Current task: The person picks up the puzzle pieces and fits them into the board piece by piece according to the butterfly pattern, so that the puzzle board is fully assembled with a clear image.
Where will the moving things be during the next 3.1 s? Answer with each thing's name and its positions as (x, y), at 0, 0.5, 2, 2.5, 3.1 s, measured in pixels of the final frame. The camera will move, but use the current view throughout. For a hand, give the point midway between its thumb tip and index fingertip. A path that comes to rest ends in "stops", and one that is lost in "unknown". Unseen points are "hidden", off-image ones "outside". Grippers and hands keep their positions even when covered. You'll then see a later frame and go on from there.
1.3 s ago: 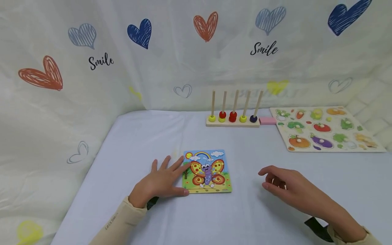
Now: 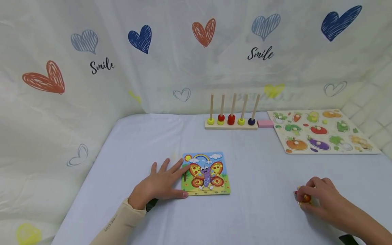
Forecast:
butterfly wing puzzle piece: (304, 197) (306, 199) (254, 180) (228, 176) hidden
right hand: (305, 206) (306, 205) (257, 177) (233, 173) unknown

